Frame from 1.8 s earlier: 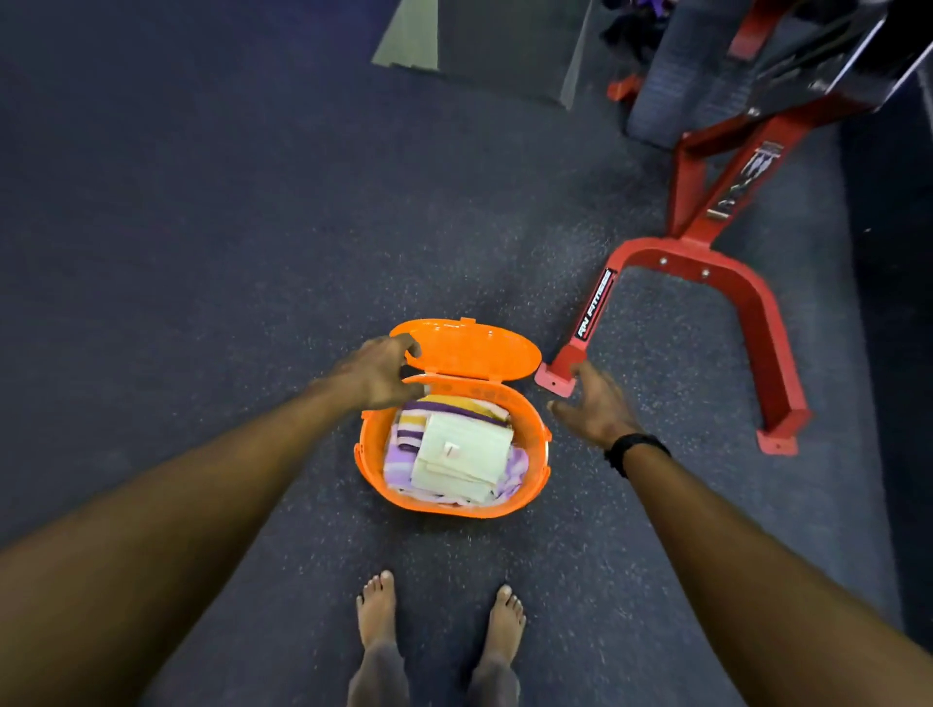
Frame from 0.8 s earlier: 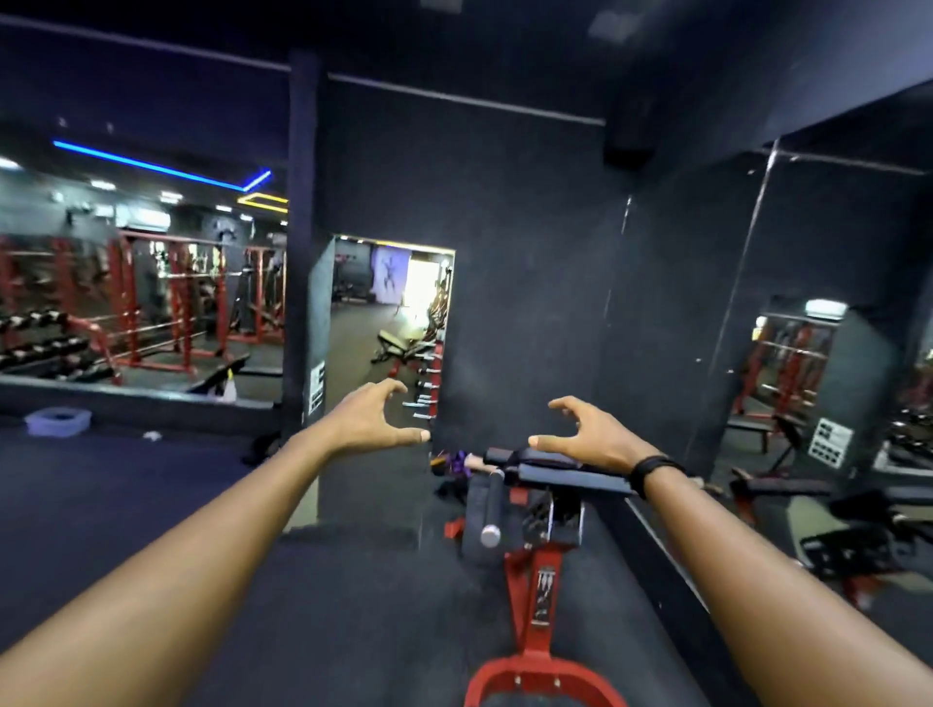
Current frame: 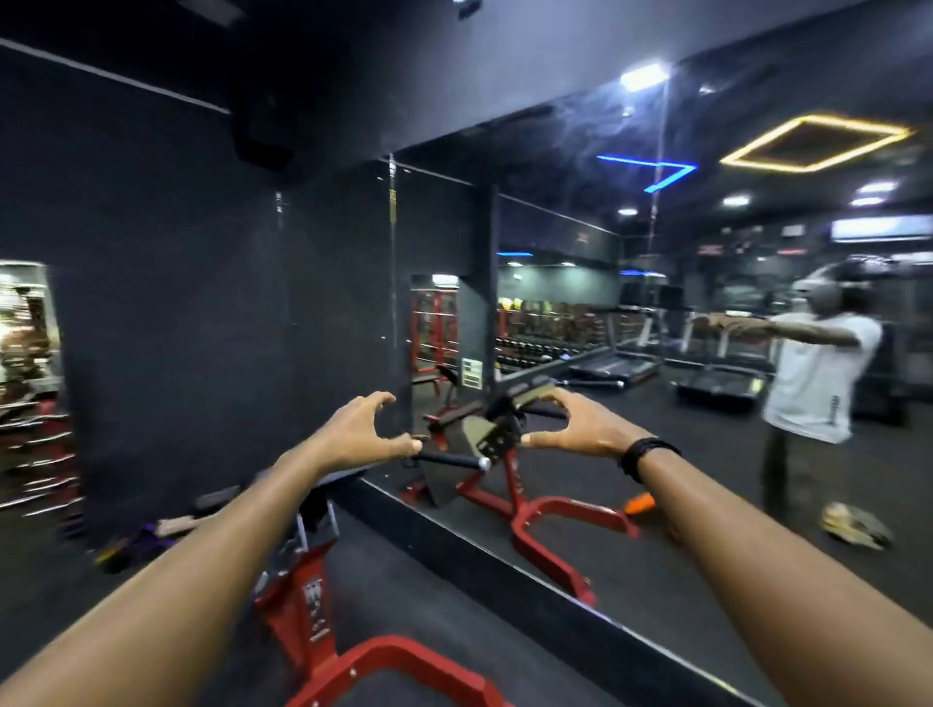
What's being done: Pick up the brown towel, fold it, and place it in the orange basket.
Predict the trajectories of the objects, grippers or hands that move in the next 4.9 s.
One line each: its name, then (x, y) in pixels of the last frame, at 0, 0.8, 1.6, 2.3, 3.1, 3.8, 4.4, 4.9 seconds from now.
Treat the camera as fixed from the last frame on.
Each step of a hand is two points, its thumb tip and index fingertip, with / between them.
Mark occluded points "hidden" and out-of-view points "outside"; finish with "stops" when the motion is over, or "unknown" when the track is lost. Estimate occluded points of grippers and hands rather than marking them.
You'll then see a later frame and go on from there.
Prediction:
left hand: (424, 441)/(394, 394) outside unknown
right hand: (522, 439)/(536, 401) outside unknown

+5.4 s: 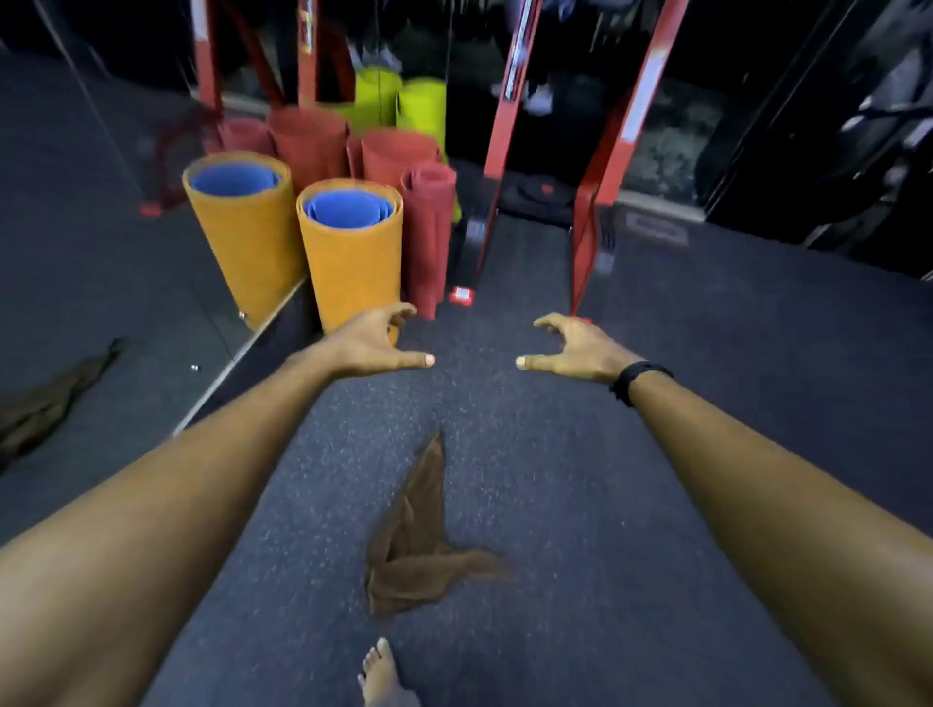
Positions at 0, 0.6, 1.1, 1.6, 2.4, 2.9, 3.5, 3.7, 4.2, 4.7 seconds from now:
brown towel: (417, 547) (417, 547) (417, 547) (415, 516) (413, 207) (318, 10) hidden hidden hidden hidden
left hand: (436, 360)/(415, 312) (421, 465)/(407, 443) unknown
right hand: (512, 362)/(533, 326) (450, 473)/(460, 455) (440, 530)/(446, 522) (426, 520)/(436, 517) (398, 125)/(399, 110) outside unknown

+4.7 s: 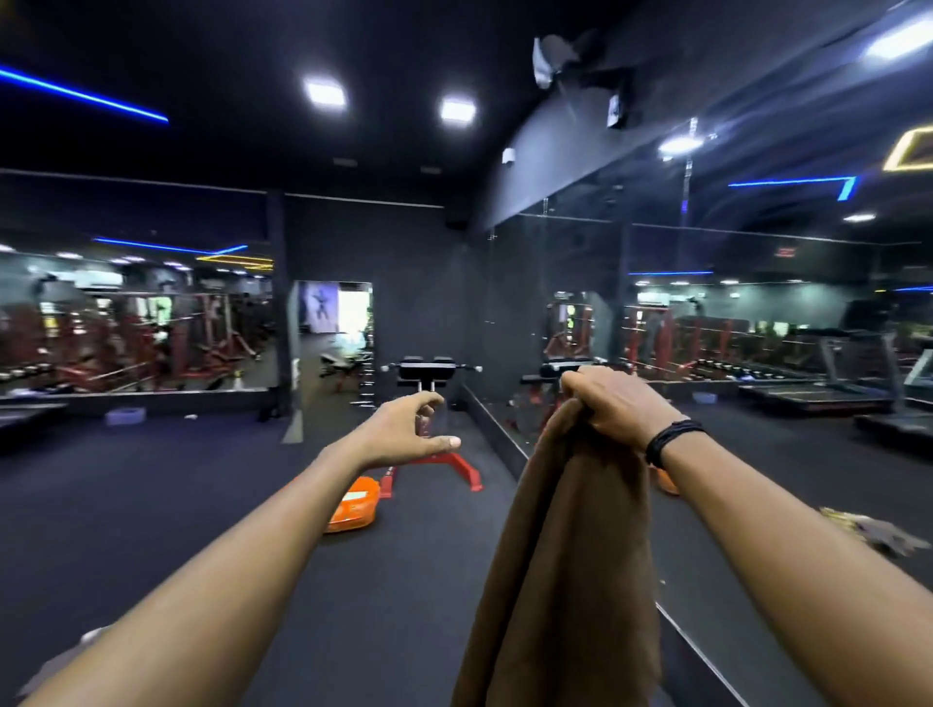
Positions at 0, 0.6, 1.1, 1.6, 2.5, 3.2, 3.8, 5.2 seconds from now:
brown towel: (571, 568) (459, 438) (419, 395) (382, 385) (368, 369) (368, 358) (368, 349) (352, 346)
left hand: (454, 441)/(441, 400) (373, 370)/(358, 349) (349, 344)/(341, 330) (355, 342)/(351, 334) (364, 344)/(364, 346) (354, 333)/(357, 334) (356, 327)/(354, 330) (342, 320)/(342, 323)
right hand: (579, 397)/(566, 386) (467, 349)/(450, 353) (418, 329)/(409, 327) (392, 328)/(393, 325) (386, 327)/(388, 326) (373, 342)/(370, 340) (365, 335)/(365, 333) (347, 330)/(349, 328)

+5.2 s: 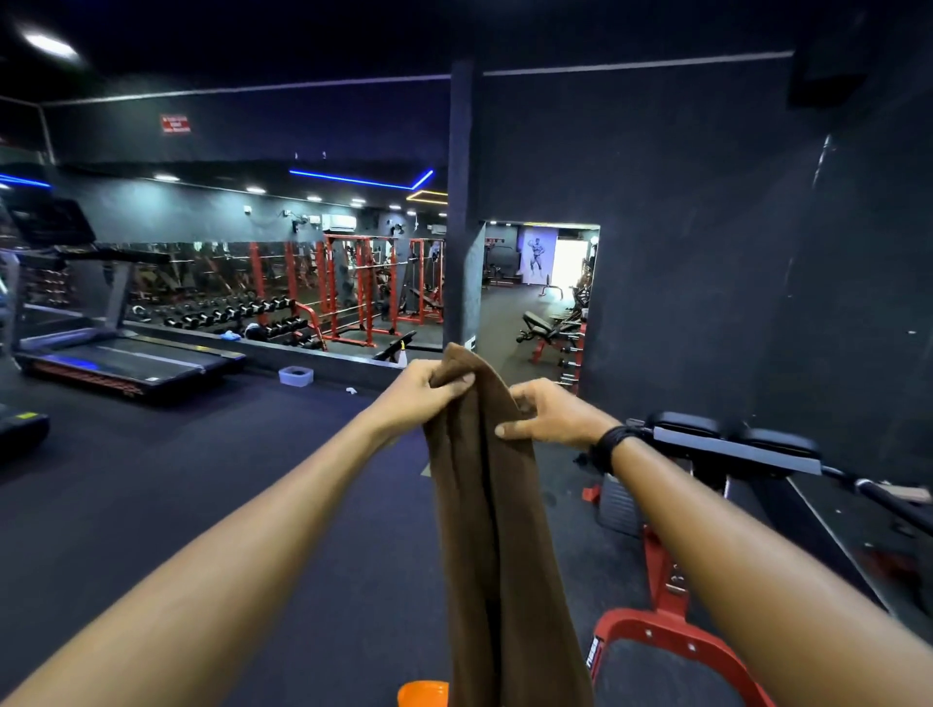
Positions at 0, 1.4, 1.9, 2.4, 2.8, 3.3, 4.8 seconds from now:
brown towel: (499, 539) (448, 532) (474, 564) (481, 558) (465, 543) (465, 524) (438, 491)
left hand: (472, 382)/(473, 392) (437, 376)/(425, 388) (477, 423)/(466, 411) (474, 417)/(461, 405) (478, 424)/(467, 409) (465, 415)/(472, 413) (399, 349)/(413, 347)
right hand: (493, 429)/(502, 419) (519, 451)/(528, 451) (488, 405)/(484, 408) (476, 431)/(491, 437) (471, 444)/(485, 419) (479, 396)/(497, 420) (519, 439)/(534, 419)

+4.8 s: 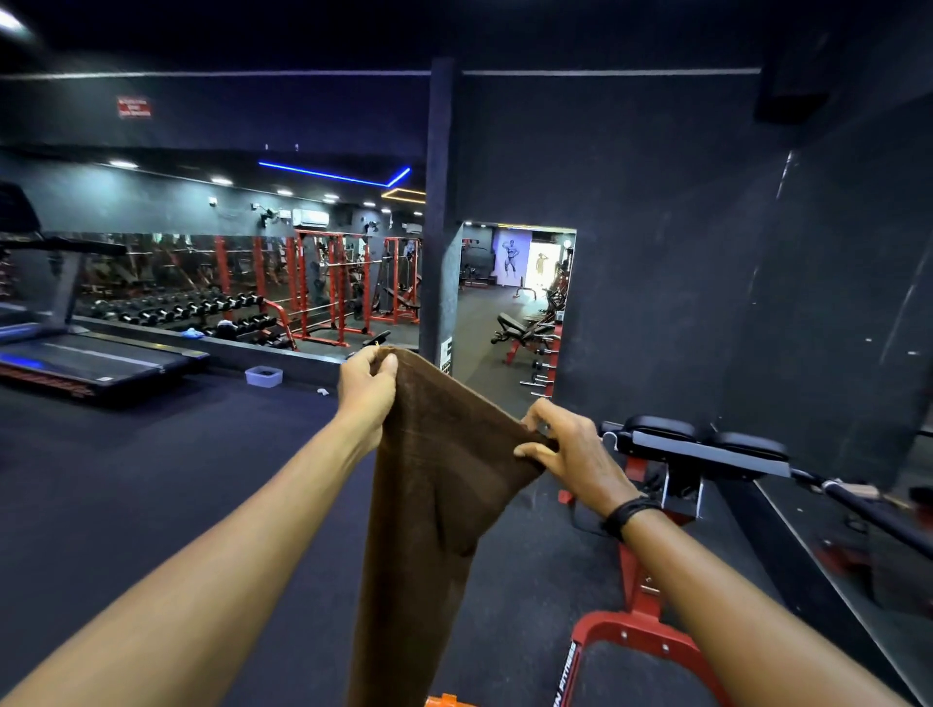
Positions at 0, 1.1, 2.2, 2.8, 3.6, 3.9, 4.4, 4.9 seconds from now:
brown towel: (430, 510) (496, 481) (555, 515) (531, 541) (456, 569) (442, 507) (442, 502) (453, 491)
left hand: (387, 356)/(402, 353) (434, 342)/(431, 344) (480, 424)/(475, 427) (477, 441)/(487, 457) (438, 432)/(436, 428) (416, 370)/(417, 362) (408, 358)/(407, 337) (409, 373)/(408, 327)
right hand: (516, 452)/(532, 431) (560, 361)/(559, 343) (553, 370)/(550, 391) (579, 418)/(574, 431) (526, 431)/(520, 423) (505, 407)/(500, 397) (513, 363)/(511, 345) (509, 387)/(509, 349)

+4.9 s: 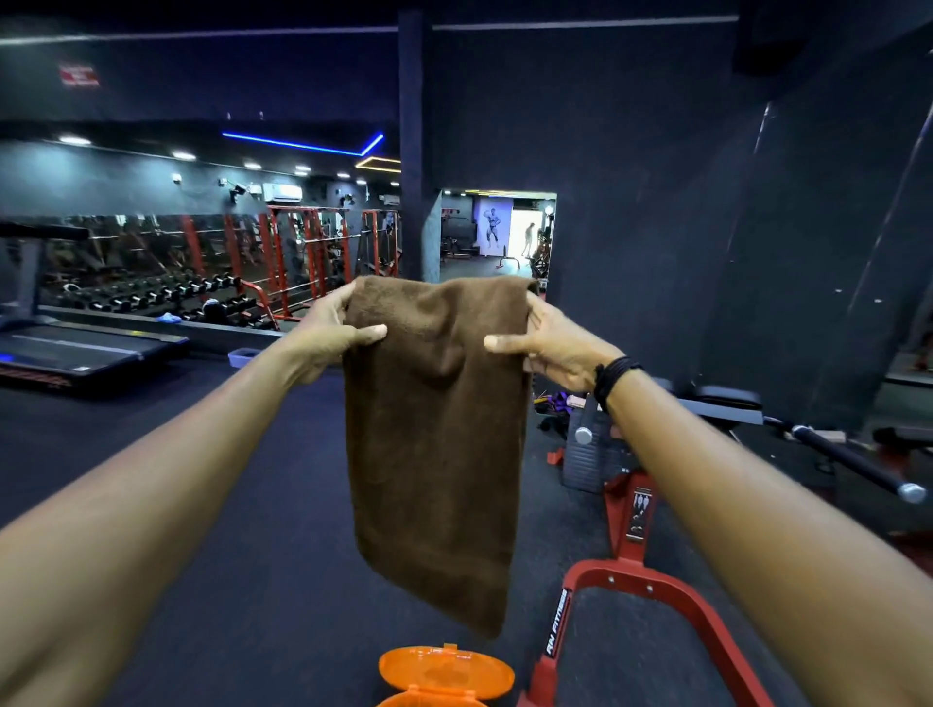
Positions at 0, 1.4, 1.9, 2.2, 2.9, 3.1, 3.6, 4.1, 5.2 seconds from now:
brown towel: (437, 445) (450, 445) (456, 473) (464, 452) (450, 450) (450, 451) (448, 387) (440, 392) (483, 504)
left hand: (389, 334)/(385, 289) (398, 347)/(386, 312) (409, 352)/(398, 343) (425, 336)/(415, 321) (404, 400)/(377, 357) (398, 413)/(398, 376) (404, 358)/(395, 334) (387, 355)/(381, 341) (409, 468)/(402, 460)
right hand: (486, 342)/(486, 305) (511, 349)/(526, 324) (535, 357)/(544, 346) (541, 349)/(551, 335) (499, 404)/(521, 357) (506, 412)/(517, 390) (508, 362)/(508, 349) (504, 359)/(503, 343) (489, 467)/(503, 463)

